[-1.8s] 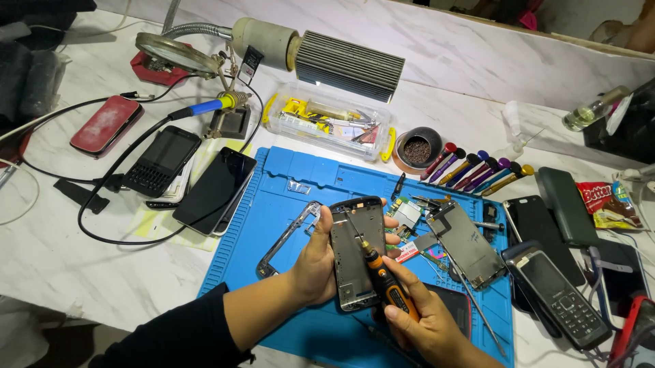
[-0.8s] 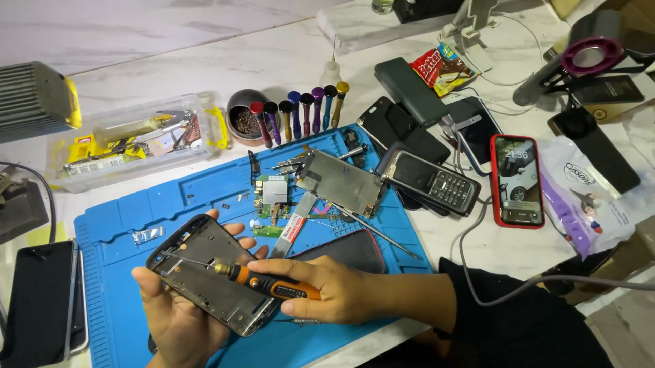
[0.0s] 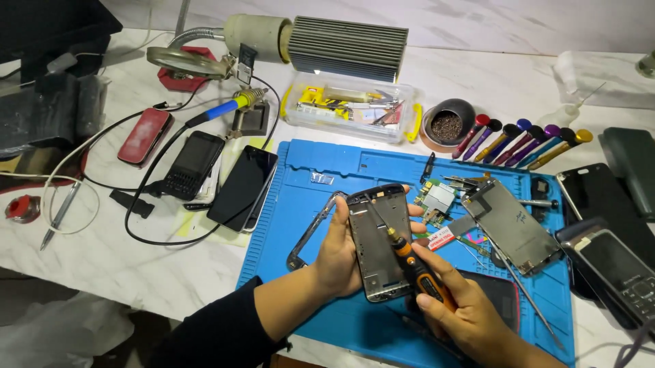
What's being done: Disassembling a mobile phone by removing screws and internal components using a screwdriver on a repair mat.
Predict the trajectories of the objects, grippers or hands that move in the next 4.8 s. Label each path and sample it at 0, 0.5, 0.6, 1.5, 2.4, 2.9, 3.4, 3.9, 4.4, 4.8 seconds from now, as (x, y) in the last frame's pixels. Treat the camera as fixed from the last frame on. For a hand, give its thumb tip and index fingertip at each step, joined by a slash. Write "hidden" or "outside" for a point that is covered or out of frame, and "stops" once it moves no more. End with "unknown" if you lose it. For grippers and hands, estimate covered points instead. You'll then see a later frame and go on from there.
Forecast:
left hand: (337, 197)/(418, 211) (345, 198)/(422, 213) (344, 200)/(419, 208) (345, 203)/(423, 215) (347, 202)/(427, 221) (348, 202)/(429, 222) (348, 202)/(428, 222) (349, 202)/(428, 222) (347, 200)/(427, 222) (342, 198)/(417, 205)

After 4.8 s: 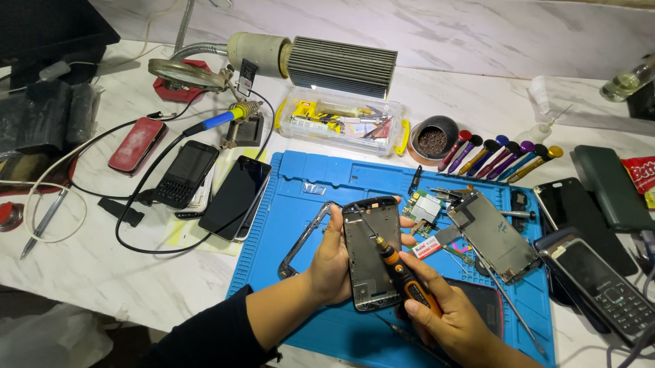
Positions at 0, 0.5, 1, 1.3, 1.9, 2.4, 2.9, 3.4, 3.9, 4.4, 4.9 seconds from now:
left hand: (332, 205)/(403, 212) (332, 206)/(407, 219) (333, 207)/(409, 226) stops

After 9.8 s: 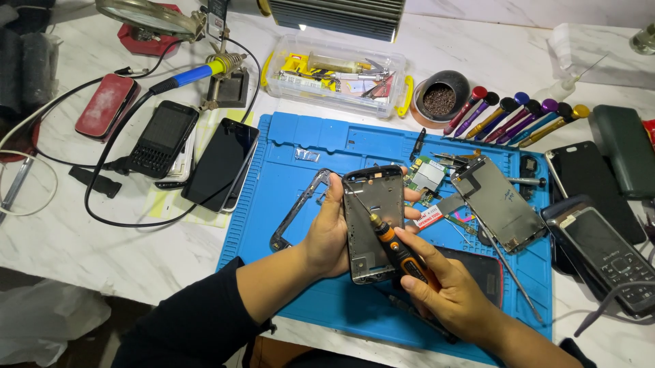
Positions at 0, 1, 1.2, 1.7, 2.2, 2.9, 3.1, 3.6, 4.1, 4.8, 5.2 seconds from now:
dark metal phone chassis: (376, 224) (375, 224) (375, 224) (373, 223) (373, 223) (374, 224) (374, 224) (374, 223) (365, 213) stops
left hand: (333, 173)/(415, 196) (331, 174)/(416, 196) (331, 174)/(415, 196) (328, 173)/(413, 194) (329, 173)/(415, 194) (332, 174)/(417, 194) (331, 174)/(415, 194) (324, 172)/(406, 177) (314, 166)/(394, 161) stops
right hand: (405, 280)/(396, 231) (406, 279)/(395, 230) (406, 279)/(398, 229) (405, 281)/(395, 232) (405, 281)/(395, 232) (405, 280)/(397, 230) (405, 280)/(397, 230) (405, 283)/(394, 234) (401, 288)/(387, 238) stops

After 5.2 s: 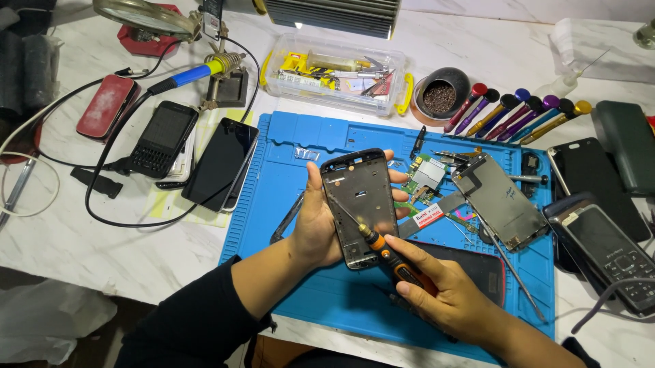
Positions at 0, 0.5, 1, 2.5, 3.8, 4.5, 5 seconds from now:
left hand: (309, 164)/(391, 156) (313, 164)/(393, 157) (312, 165)/(393, 159) (320, 172)/(401, 167) (310, 163)/(390, 156) (302, 170)/(384, 152) (303, 171)/(388, 158)

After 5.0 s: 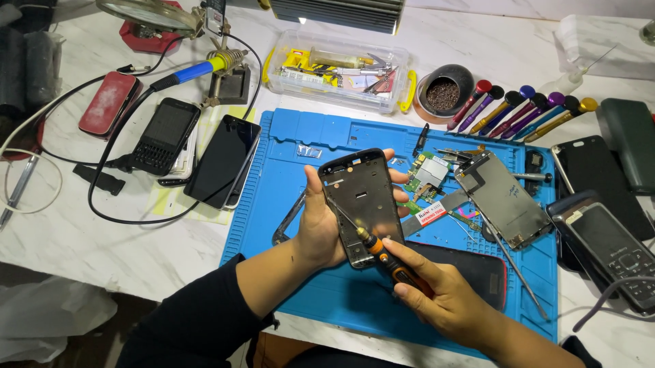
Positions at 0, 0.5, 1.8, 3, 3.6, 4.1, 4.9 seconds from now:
dark metal phone chassis: (363, 208) (362, 209) (367, 215) (369, 217) (360, 206) (366, 212) (343, 189)
left hand: (306, 169)/(391, 156) (304, 170)/(392, 156) (313, 174)/(401, 166) (315, 173)/(401, 165) (305, 162)/(391, 153) (314, 169)/(400, 161) (283, 151)/(367, 129)

